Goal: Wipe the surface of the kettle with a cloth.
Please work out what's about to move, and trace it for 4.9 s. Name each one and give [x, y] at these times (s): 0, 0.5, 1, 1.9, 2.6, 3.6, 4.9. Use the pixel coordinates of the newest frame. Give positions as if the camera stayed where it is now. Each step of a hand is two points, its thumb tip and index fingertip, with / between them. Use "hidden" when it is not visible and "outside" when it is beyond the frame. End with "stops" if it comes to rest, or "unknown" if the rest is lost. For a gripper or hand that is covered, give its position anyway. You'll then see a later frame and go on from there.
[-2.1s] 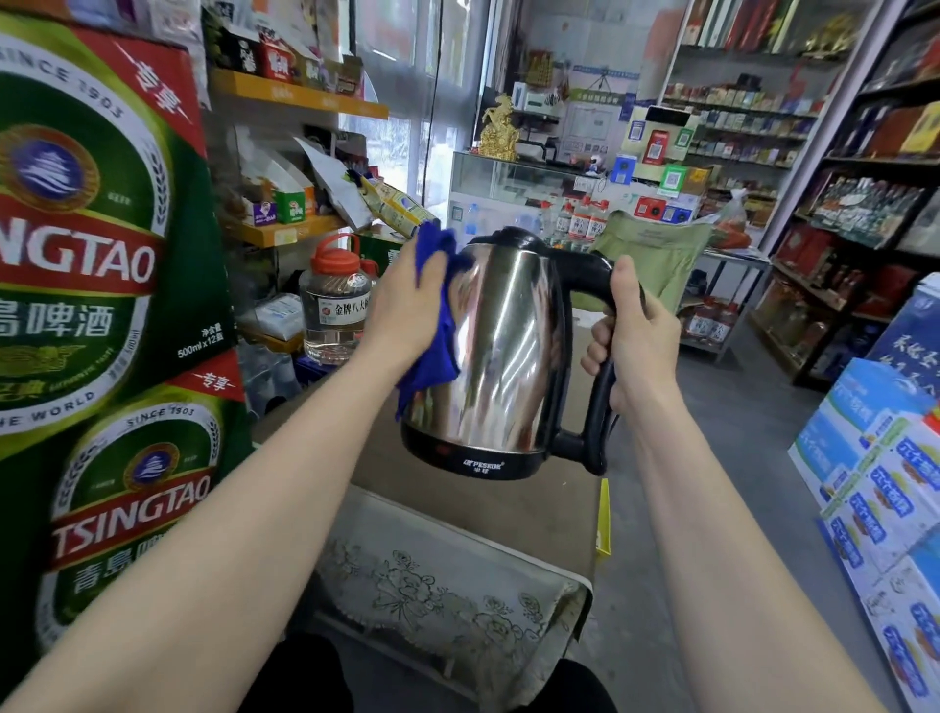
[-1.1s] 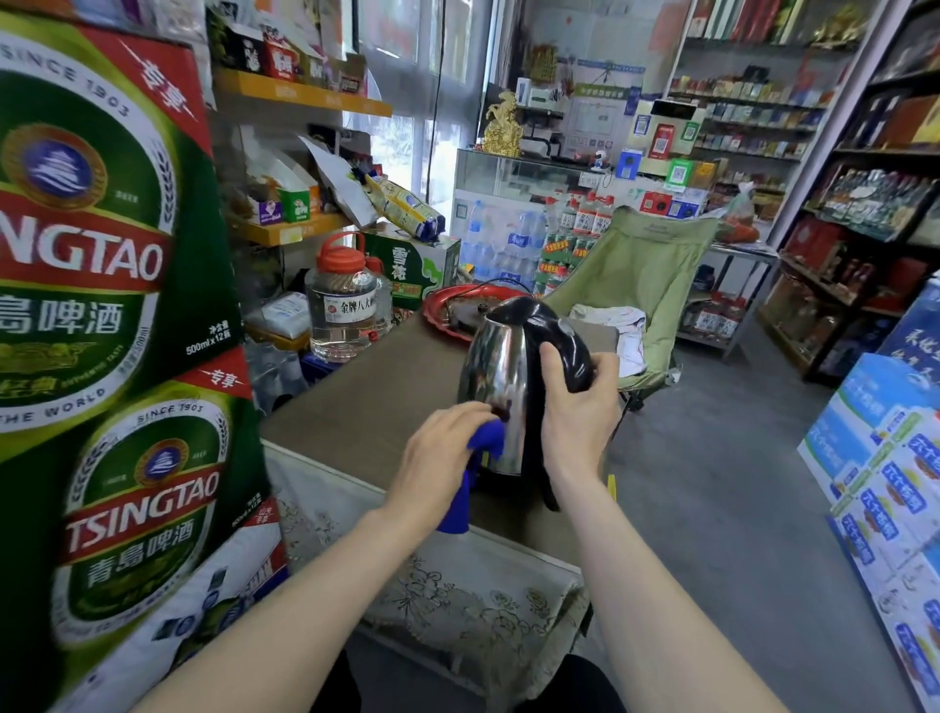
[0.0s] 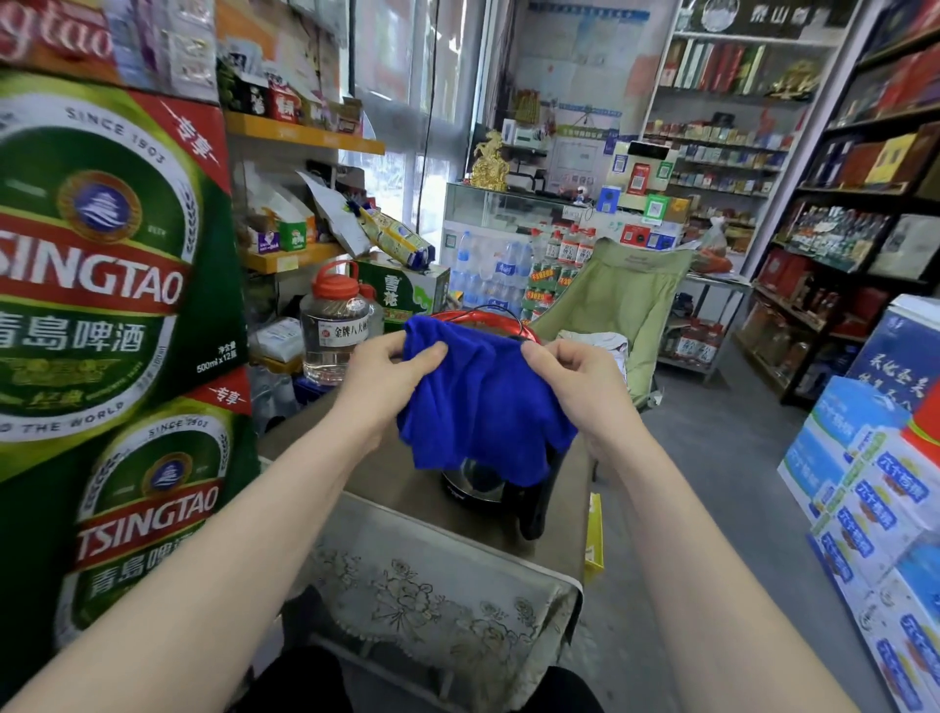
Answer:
stainless steel electric kettle: [496, 434] [496, 434] [496, 434] [507, 420] [490, 389] [484, 391] [483, 382]
blue cloth: [482, 400] [466, 392] [502, 385] [623, 412] [534, 339] [485, 381] [518, 344]
left hand: [445, 344]/[444, 347] [485, 364]/[477, 351] [482, 353]/[438, 313] [568, 425]/[557, 433] [429, 309]/[432, 354] [425, 301]/[429, 353] [371, 299]/[388, 347]
right hand: [523, 340]/[530, 380] [521, 312]/[473, 348] [511, 361]/[530, 304] [616, 401]/[648, 394] [515, 369]/[531, 317] [477, 396]/[471, 365] [498, 345]/[513, 310]

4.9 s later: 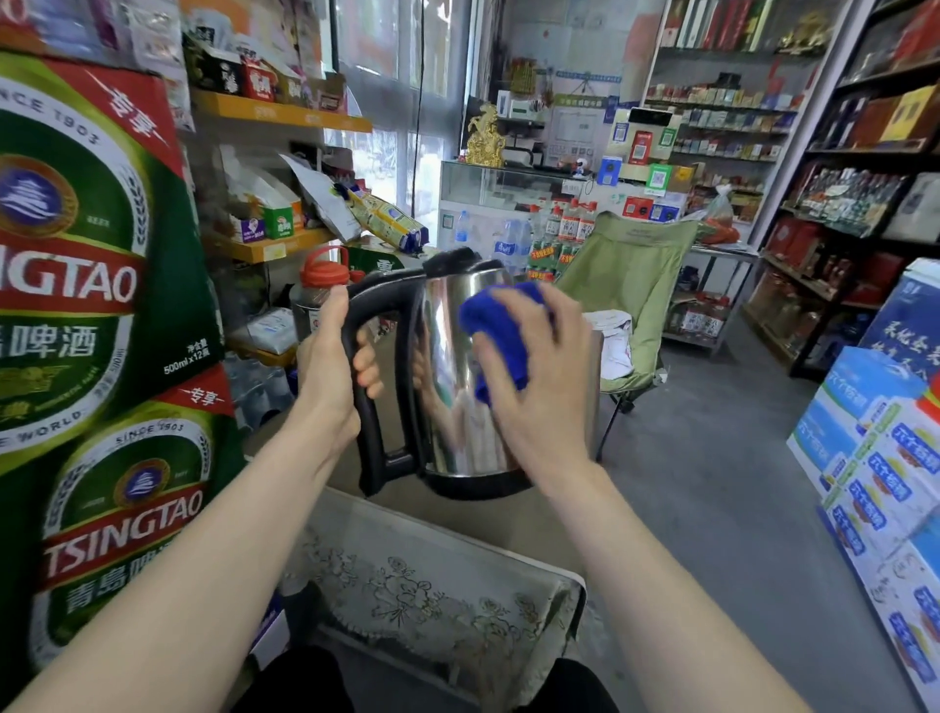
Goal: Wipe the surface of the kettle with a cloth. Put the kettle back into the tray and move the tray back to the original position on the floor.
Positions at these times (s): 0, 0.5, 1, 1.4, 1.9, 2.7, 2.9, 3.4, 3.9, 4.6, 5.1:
stainless steel electric kettle: [467, 375] [466, 371] [437, 351] [438, 359] [466, 384] [451, 382] [442, 373] [450, 375] [524, 368] [542, 283] [513, 285]
blue cloth: [501, 332] [514, 313] [523, 350] [533, 366] [546, 366] [524, 460] [534, 449] [532, 462] stops
left hand: [341, 287]/[363, 339] [348, 286]/[369, 335] [305, 289]/[334, 336] [299, 305]/[328, 352] [321, 308]/[345, 362] [364, 314]/[377, 360] [345, 313]/[360, 358] [350, 300]/[364, 350] [467, 291]/[468, 311] [485, 248]/[486, 240] [470, 252]/[471, 243]
right hand: [482, 334]/[497, 294] [504, 301]/[518, 270] [514, 338]/[530, 304] [532, 350]/[541, 326] [541, 340]/[543, 330] [532, 426]/[536, 421] [537, 417]/[535, 403] [541, 383]/[535, 368] [581, 348]/[567, 363] [585, 267]/[564, 278] [545, 265]/[534, 264]

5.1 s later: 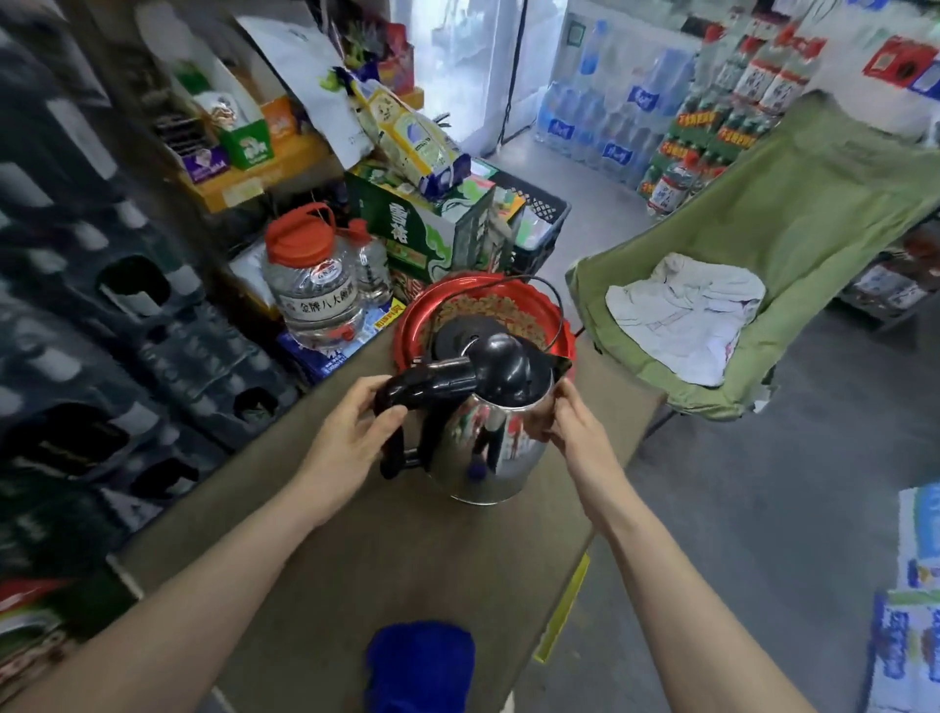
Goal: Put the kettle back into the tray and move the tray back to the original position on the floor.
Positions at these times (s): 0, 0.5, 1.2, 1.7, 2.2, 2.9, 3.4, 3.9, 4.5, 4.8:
stainless steel electric kettle: [492, 419] [488, 305] [481, 308] [481, 315] [474, 314] [460, 355] [403, 553] outside hidden hidden
round red tray: [485, 326] [485, 326] [485, 326] [485, 326] [495, 369] [494, 415] outside outside hidden hidden
black kettle base with cord: [464, 337] [464, 337] [464, 337] [464, 337] [464, 337] [488, 431] outside outside hidden hidden
left hand: [402, 406]/[409, 388] [430, 301]/[425, 292] [423, 299]/[411, 288] [430, 325]/[413, 296] [434, 395]/[404, 383] [411, 453]/[392, 432] outside outside unknown
right hand: [557, 395]/[551, 369] [546, 288]/[525, 286] [537, 292]/[519, 275] [537, 308]/[522, 283] [559, 318]/[563, 334] [569, 371]/[568, 375] [607, 573]/[594, 559] outside unknown

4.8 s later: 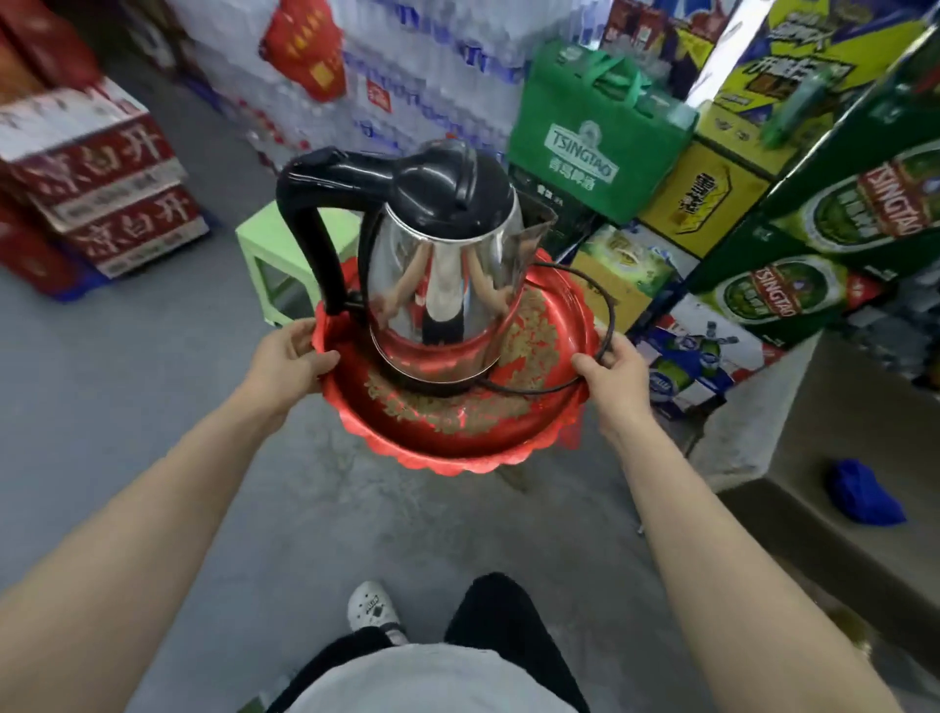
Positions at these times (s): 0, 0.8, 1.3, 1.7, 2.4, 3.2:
stainless steel electric kettle: [444, 268] [124, 93] [26, 23] [25, 14] [23, 89] [54, 121]
round red tray: [455, 363] [163, 161] [41, 78] [26, 47] [1, 90] [47, 125]
black kettle base with cord: [438, 382] [140, 167] [16, 77] [3, 44] outside [20, 121]
left hand: [332, 359]/[336, 326] [41, 175]/[39, 159] outside outside outside outside
right hand: [577, 358]/[581, 328] [260, 140]/[258, 119] [142, 76]/[141, 56] [112, 50]/[114, 37] [65, 103]/[75, 95] [95, 139]/[102, 133]

